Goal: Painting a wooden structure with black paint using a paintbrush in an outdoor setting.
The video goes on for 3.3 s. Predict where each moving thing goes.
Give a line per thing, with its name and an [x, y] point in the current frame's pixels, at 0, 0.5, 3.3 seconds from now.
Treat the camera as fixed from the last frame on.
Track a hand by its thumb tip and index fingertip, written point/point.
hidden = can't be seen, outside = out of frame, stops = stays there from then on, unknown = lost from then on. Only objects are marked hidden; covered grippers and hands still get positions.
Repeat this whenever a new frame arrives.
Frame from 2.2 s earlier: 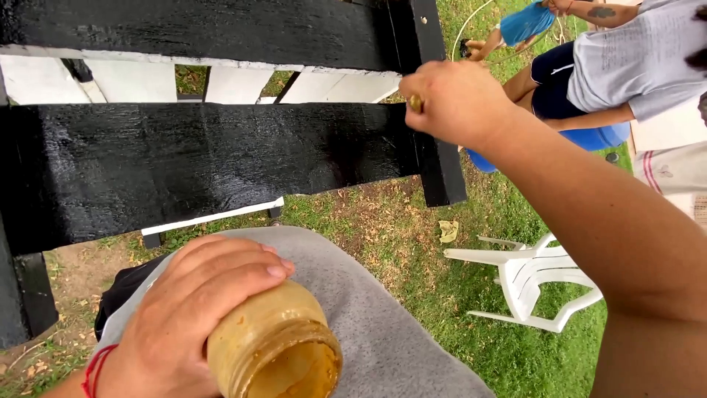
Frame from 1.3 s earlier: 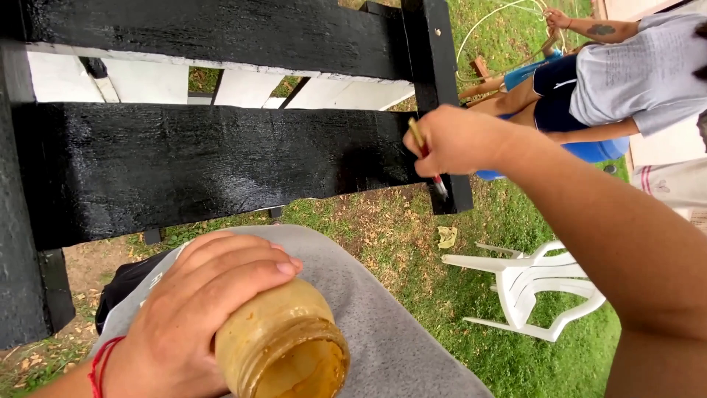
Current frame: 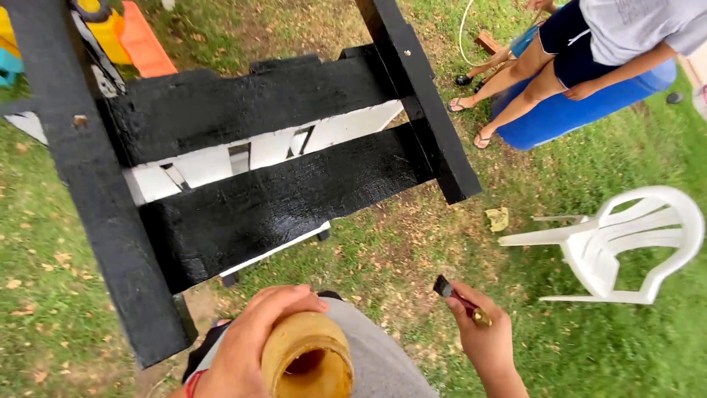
yellowish glass paint jar: [307, 358] [349, 397] hidden
red-handled paintbrush: [462, 301] [430, 324] [429, 188]
left hand: [313, 390]/[305, 293] outside/[350, 332] unknown
right hand: [449, 302]/[453, 287] [437, 397]/[421, 320] [424, 192]/[414, 190]

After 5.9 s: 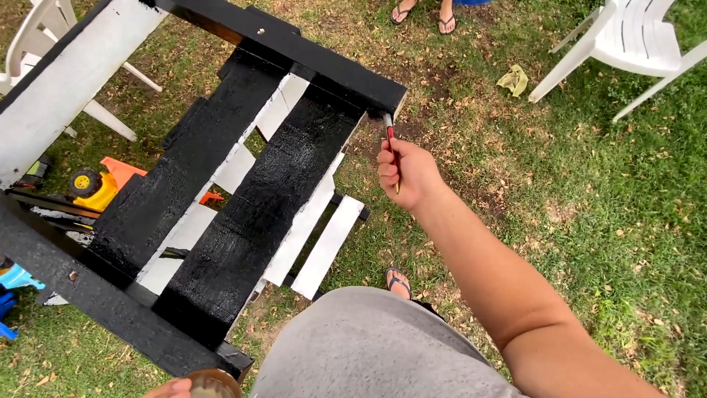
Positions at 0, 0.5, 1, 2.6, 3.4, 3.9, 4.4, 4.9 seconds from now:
yellowish glass paint jar: hidden hidden [217, 391] [234, 349] [245, 352] [249, 316] [246, 333] [211, 377]
red-handled paintbrush: [391, 142] [392, 188] [432, 125] [380, 334] [317, 341] [305, 259] [383, 153] [367, 168]
right hand: [393, 143]/[385, 148] [395, 190]/[388, 197] [424, 136]/[418, 140] [426, 368]/[413, 349] [328, 365]/[330, 345] [314, 219]/[315, 246] [422, 167]/[397, 151] [401, 218]/[355, 178]

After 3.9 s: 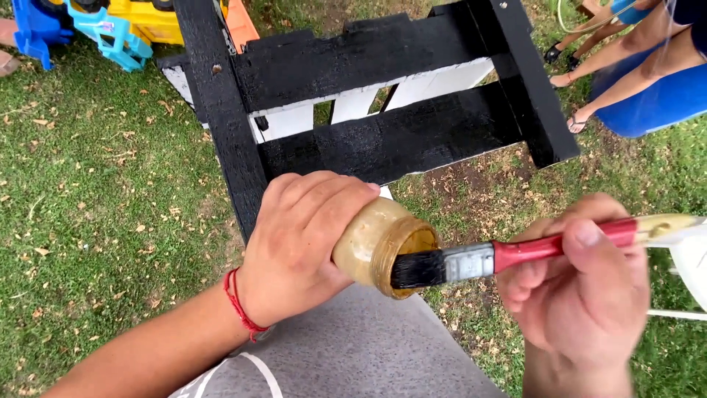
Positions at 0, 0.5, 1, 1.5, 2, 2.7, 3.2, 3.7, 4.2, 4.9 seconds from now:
yellowish glass paint jar: [384, 247] [341, 252] [284, 261] [264, 261] [262, 251] [282, 250] [279, 261] [286, 262] [274, 266] [269, 265]
red-handled paintbrush: [525, 252] [600, 212] [505, 199] [520, 159] [522, 179] [510, 156] [511, 147] [523, 151] [532, 153] [530, 154]
left hand: [374, 230]/[373, 191] [338, 265]/[340, 195] [294, 300]/[281, 207] [258, 275]/[255, 216] [252, 263]/[251, 212] [275, 258]/[265, 206] [273, 278]/[264, 218] [285, 278]/[265, 219] [276, 288]/[264, 221] [268, 284]/[261, 219]
right hand: [578, 231]/[560, 253] [623, 251]/[625, 223] [499, 262]/[485, 198] [510, 186]/[518, 172] [501, 196]/[496, 185] [504, 159]/[496, 161] [504, 152]/[498, 154] [519, 152]/[514, 152] [528, 153]/[523, 153] [526, 153]/[521, 154]

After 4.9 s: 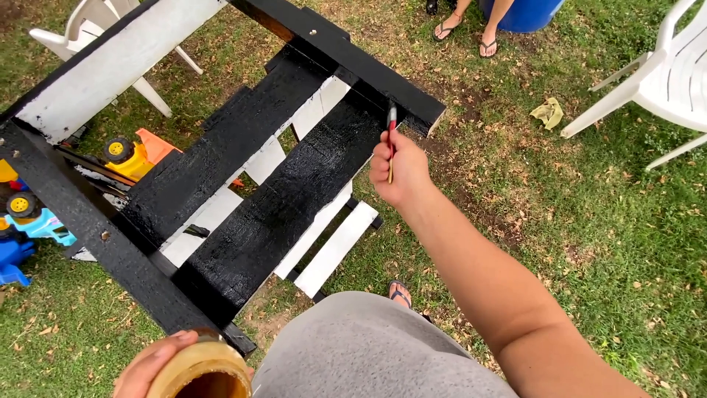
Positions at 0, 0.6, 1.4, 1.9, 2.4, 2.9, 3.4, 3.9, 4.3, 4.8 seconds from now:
yellowish glass paint jar: [201, 371] [199, 367] [204, 370] [211, 362] [218, 361] [224, 365] [228, 362] [227, 365] [236, 367] [266, 379]
red-handled paintbrush: [392, 133] [386, 129] [383, 134] [423, 162] [422, 159] [401, 166] [418, 175] [425, 157] [422, 199] [486, 159]
left hand: [201, 391]/[180, 336] [198, 387]/[164, 347] [206, 390]/[179, 342] [211, 380]/[180, 338] [219, 383]/[187, 340] [263, 376]/[192, 342] [278, 375]/[201, 335] [253, 382]/[194, 344] [227, 387]/[208, 347] [260, 396]/[268, 339]
right hand: [391, 133]/[384, 138] [383, 135]/[378, 137] [378, 136]/[374, 135] [415, 161]/[416, 172] [422, 151]/[412, 162] [405, 154]/[384, 164] [413, 170]/[411, 184] [427, 146]/[421, 157] [431, 209]/[410, 206] [489, 195]/[486, 160]

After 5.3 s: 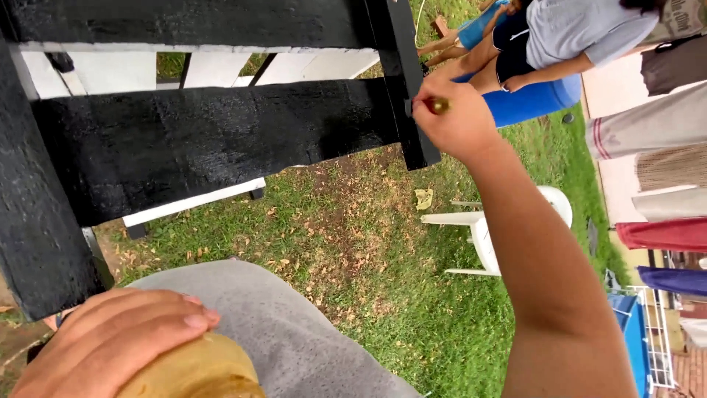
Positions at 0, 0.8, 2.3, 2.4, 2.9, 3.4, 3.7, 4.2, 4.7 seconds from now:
yellowish glass paint jar: [199, 370] [208, 376] outside outside outside [194, 389] [190, 380] [201, 378] [222, 346]
red-handled paintbrush: [429, 106] [430, 116] [399, 91] [401, 120] [411, 154] [434, 118] [423, 93] [402, 75] [406, 3]
left hand: [171, 394]/[213, 318] outside/[211, 314] outside/[210, 319] outside/[195, 322] outside/[186, 322] outside/[206, 314] outside/[200, 317] outside/[216, 315] [214, 377]/[221, 299]
right hand: [422, 105]/[423, 116] [424, 126]/[431, 137] [393, 97]/[403, 105] [395, 118]/[408, 126] [405, 163]/[418, 170] [433, 119]/[447, 129] [418, 87]/[423, 106] [397, 74]/[404, 95] [407, 10]/[401, 29]

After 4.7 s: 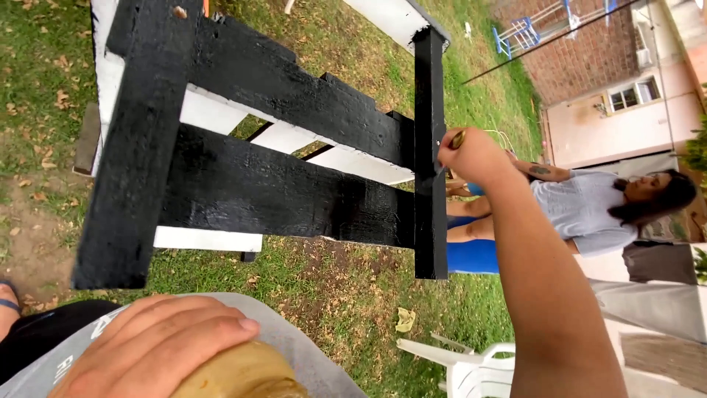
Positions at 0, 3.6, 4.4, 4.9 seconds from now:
yellowish glass paint jar: [243, 374] hidden [278, 318] [393, 335]
red-handled paintbrush: [450, 149] [531, 79] [532, 354] [523, 332]
right hand: [449, 154]/[441, 164] [541, 68]/[542, 81] [534, 352]/[542, 350] [513, 348]/[526, 330]

